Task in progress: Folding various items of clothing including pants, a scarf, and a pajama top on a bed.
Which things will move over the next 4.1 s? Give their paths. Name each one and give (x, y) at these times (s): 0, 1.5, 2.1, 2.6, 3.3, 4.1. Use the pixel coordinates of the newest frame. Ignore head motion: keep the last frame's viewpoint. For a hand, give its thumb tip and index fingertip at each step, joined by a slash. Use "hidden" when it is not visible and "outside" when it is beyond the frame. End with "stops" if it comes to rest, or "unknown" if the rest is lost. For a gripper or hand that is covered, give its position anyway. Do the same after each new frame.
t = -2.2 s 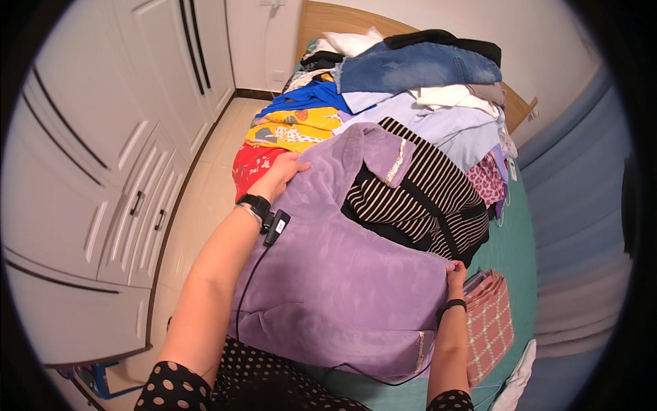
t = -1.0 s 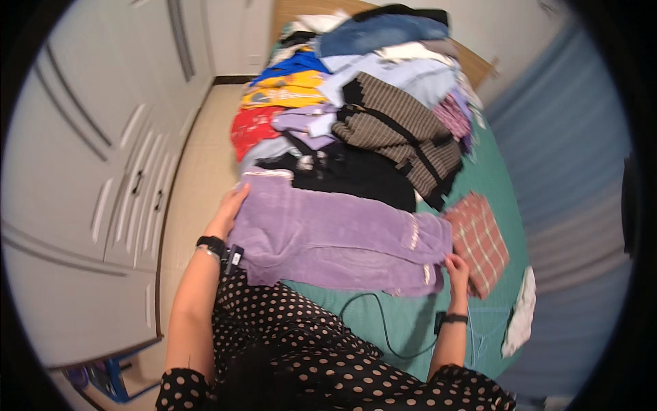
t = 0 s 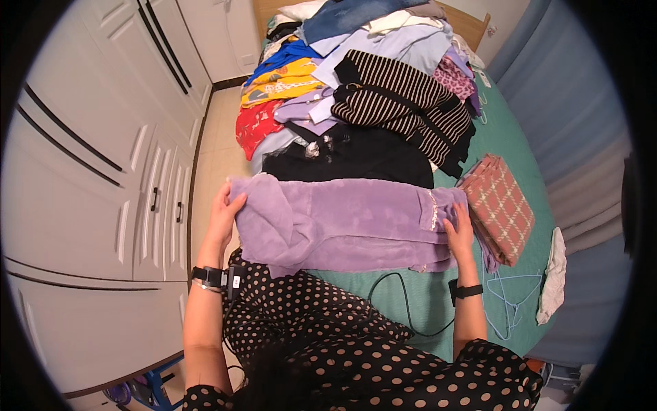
purple fleece pajama top: (344, 224) (360, 223) (360, 220) (361, 222) (370, 223) (361, 224)
left hand: (248, 192)/(247, 183) (280, 178)/(270, 171) (314, 243)/(323, 237) (269, 203)/(264, 198) (338, 249)/(354, 227) (380, 237)/(393, 213)
right hand: (446, 219)/(456, 202) (441, 219)/(432, 211) (452, 223)/(443, 216) (449, 226)/(442, 220) (450, 265)/(447, 262) (469, 234)/(463, 223)

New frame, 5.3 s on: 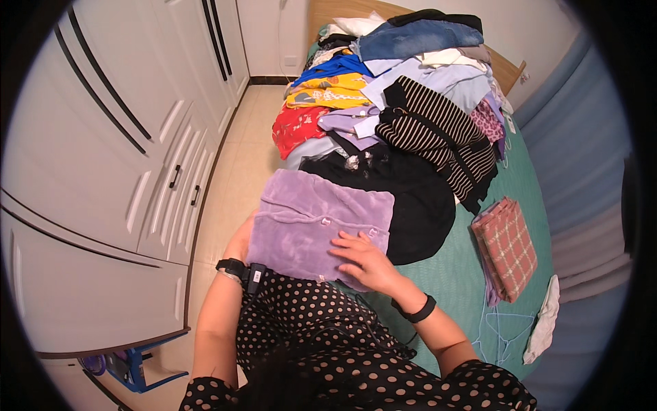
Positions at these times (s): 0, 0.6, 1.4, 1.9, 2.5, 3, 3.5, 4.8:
purple fleece pajama top: (320, 228) (326, 229) (325, 230) (320, 231) (308, 235) (356, 209) (369, 226) (368, 226)
left hand: (277, 210)/(290, 210) (300, 222)/(300, 209) (295, 216)/(291, 204) (309, 239)/(306, 211) (264, 224)/(271, 226) (271, 192)/(297, 181) (290, 199)/(294, 210) (339, 241)/(341, 225)
right hand: (342, 272)/(333, 248) (346, 246)/(345, 217) (378, 225)/(388, 203) (359, 222)/(363, 212) (336, 234)/(340, 213) (391, 287)/(380, 287) (407, 282)/(395, 277) (399, 214)/(395, 207)

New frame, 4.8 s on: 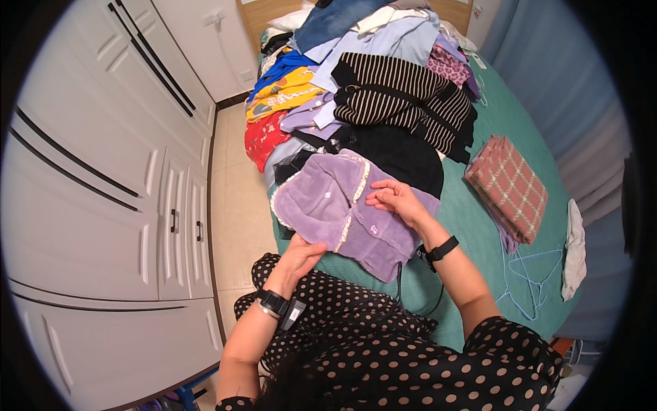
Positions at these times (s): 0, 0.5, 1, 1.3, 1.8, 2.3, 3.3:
purple fleece pajama top: (351, 212) (358, 214) (355, 212) (373, 202) (515, 156) (505, 175) (514, 177)
left hand: (325, 235)/(325, 219) (284, 225)/(297, 230) (300, 217)/(304, 217) (313, 203)/(313, 200) (472, 169)/(461, 149) (312, 213)/(306, 198) (334, 246)/(330, 218)
right hand: (379, 190)/(373, 184) (438, 213)/(439, 205) (393, 231)/(402, 215) (422, 219)/(423, 204) (557, 191)/(550, 184) (541, 196)/(537, 196) (529, 171)/(541, 158)

